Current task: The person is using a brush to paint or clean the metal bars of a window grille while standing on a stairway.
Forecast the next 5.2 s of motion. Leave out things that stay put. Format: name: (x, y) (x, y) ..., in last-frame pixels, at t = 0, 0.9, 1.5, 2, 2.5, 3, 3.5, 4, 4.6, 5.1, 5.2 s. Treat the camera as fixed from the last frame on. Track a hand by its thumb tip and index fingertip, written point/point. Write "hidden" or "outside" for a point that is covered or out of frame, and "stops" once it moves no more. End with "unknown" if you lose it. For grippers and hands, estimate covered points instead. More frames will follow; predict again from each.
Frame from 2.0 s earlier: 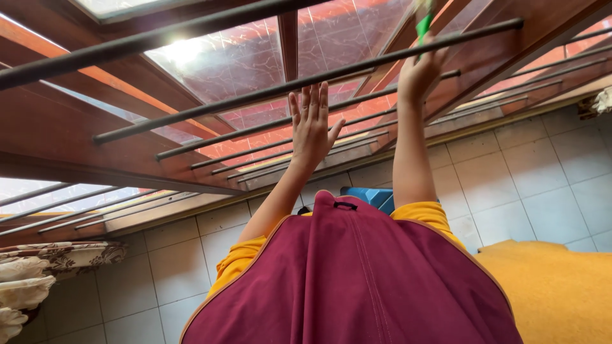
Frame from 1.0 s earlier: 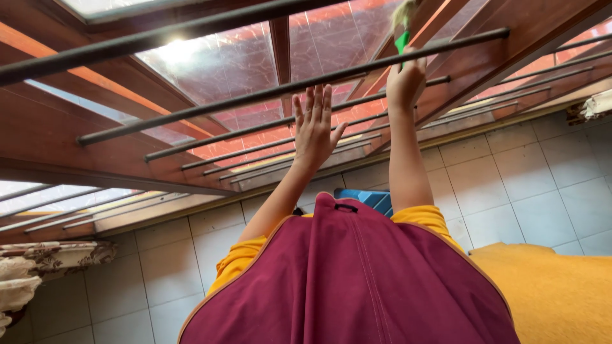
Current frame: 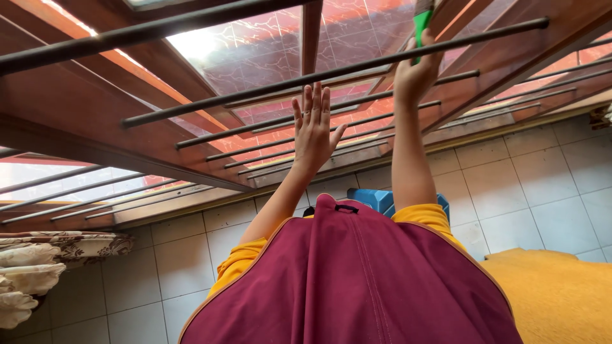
green-handled paintbrush: (422, 20) (339, 57) (359, 41) (341, 68) (367, 41) (359, 52) (335, 66) (334, 52) (321, 71) (339, 38) (341, 37)
left hand: (346, 123)/(324, 87) (333, 124)/(308, 90) (332, 125)/(307, 91) (335, 121)/(308, 91) (335, 116)/(303, 87) (335, 115)/(304, 85) (331, 113)/(298, 86) (318, 118)/(283, 92) (316, 117)/(280, 92) (324, 114)/(292, 86) (326, 114)/(294, 86)
right hand: (414, 38)/(426, 31) (344, 75)/(348, 62) (361, 59)/(367, 48) (346, 74)/(351, 71) (373, 55)/(378, 51) (366, 62)/(371, 57) (345, 71)/(350, 64) (341, 61)/(347, 55) (328, 76)/(330, 70) (346, 50)/(352, 40) (350, 49)/(356, 39)

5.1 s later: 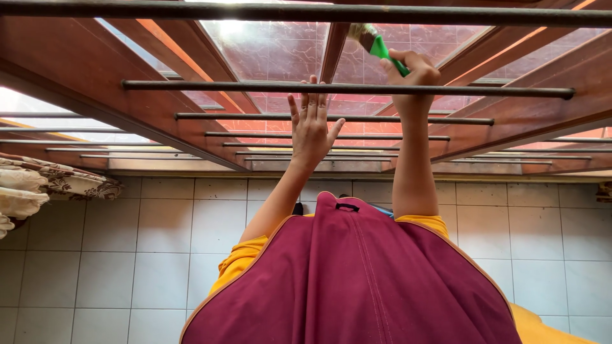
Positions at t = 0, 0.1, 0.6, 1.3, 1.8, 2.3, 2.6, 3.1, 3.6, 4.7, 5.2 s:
green-handled paintbrush: (380, 48) (383, 47) (376, 62) (366, 70) (352, 71) (360, 69) (376, 57) (371, 64) (357, 77) (368, 107) (357, 164)
left hand: (343, 118)/(321, 82) (345, 119)/(323, 83) (345, 119)/(323, 84) (341, 120)/(318, 83) (342, 120)/(316, 85) (344, 120)/(318, 84) (348, 121)/(323, 87) (350, 124)/(324, 88) (348, 124)/(323, 87) (350, 157)/(337, 127) (334, 167)/(327, 139)
right hand: (384, 61)/(392, 53) (388, 61)/(397, 53) (380, 73)/(387, 71) (369, 79)/(377, 76) (357, 73)/(361, 68) (363, 76)/(371, 70) (378, 70)/(387, 67) (373, 78)/(382, 75) (359, 81)/(367, 78) (372, 123)/(380, 116) (363, 173)/(370, 168)

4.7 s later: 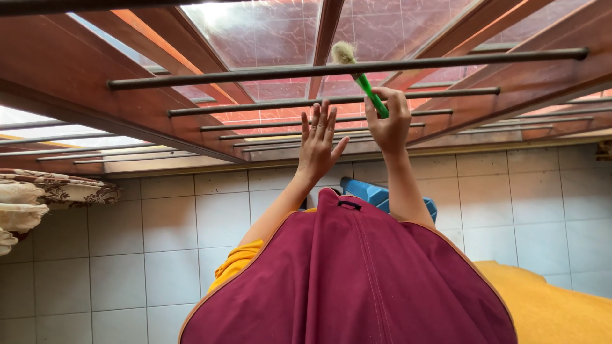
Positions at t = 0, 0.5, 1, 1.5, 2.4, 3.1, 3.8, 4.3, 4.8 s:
green-handled paintbrush: (362, 82) (356, 142) (348, 117) (344, 97) (344, 89) (370, 87) (345, 92) (351, 78) (337, 84)
left hand: (348, 136)/(332, 107) (333, 148)/(323, 120) (327, 140)/(313, 109) (335, 130)/(319, 98) (332, 121)/(311, 91) (328, 121)/(309, 92) (331, 119)/(309, 90) (328, 120)/(306, 90) (328, 122)/(309, 95)
right hand: (368, 98)/(375, 91) (363, 151)/(369, 145) (350, 128)/(358, 121) (347, 107)/(355, 100) (345, 94)/(351, 92) (369, 93)/(375, 91) (356, 102)/(359, 97) (358, 96)/(360, 84) (345, 101)/(345, 94)

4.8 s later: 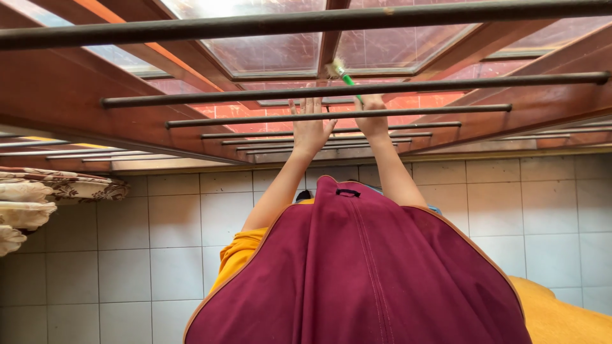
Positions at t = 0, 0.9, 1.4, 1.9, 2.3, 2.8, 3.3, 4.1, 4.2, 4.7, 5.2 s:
green-handled paintbrush: (347, 79) (346, 82) (360, 59) (350, 79) (359, 58) (350, 81) (346, 63) (367, 75) (373, 62) (359, 85) (376, 63)
left hand: (336, 119)/(317, 90) (330, 125)/(307, 96) (330, 127)/(307, 102) (328, 129)/(305, 103) (329, 130)/(305, 102) (325, 130)/(302, 103) (327, 129)/(306, 101) (334, 125)/(317, 95) (338, 124)/(322, 90) (341, 124)/(325, 89) (348, 126)/(334, 90)
right hand: (355, 97)/(354, 90) (351, 104)/(352, 81) (357, 84)/(366, 68) (351, 98)/(355, 77) (355, 83)/(362, 65) (350, 104)/(352, 83) (346, 95)/(347, 70) (365, 95)/(373, 78) (368, 89)/(378, 71) (358, 101)/(362, 84) (369, 85)/(380, 64)

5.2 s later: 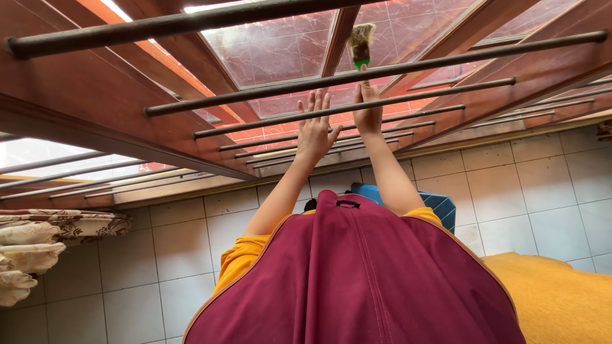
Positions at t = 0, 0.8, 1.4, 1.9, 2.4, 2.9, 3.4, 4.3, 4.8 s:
green-handled paintbrush: (361, 63) (380, 55) (356, 76) (410, 48) (413, 56) (397, 72) (408, 62) (417, 64) (388, 76)
left hand: (343, 126)/(325, 93) (343, 125)/(327, 94) (342, 124)/(326, 92) (344, 123)/(330, 92) (351, 124)/(338, 93) stops
right hand: (357, 84)/(365, 63) (376, 77)/(387, 58) (358, 93)/(361, 78) (404, 71)/(416, 54) (402, 73)/(419, 57) (392, 88)/(400, 76) (399, 84)/(416, 65) (406, 81)/(421, 67) (388, 88)/(384, 84)

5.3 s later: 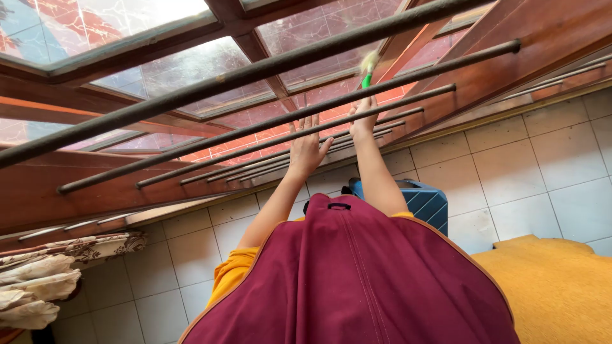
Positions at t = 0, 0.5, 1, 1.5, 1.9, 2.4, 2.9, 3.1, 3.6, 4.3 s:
green-handled paintbrush: (367, 79) (378, 68) (370, 76) (361, 76) (368, 69) (380, 62) (374, 69) (372, 70) (366, 78) (365, 78)
right hand: (371, 85)/(364, 83) (374, 85)/(377, 69) (372, 89)/(368, 83) (362, 74)/(360, 85) (367, 80)/(363, 82) (377, 81)/(382, 66) (371, 86)/(374, 75) (369, 87)/(370, 79) (365, 86)/(359, 92) (365, 80)/(361, 81)

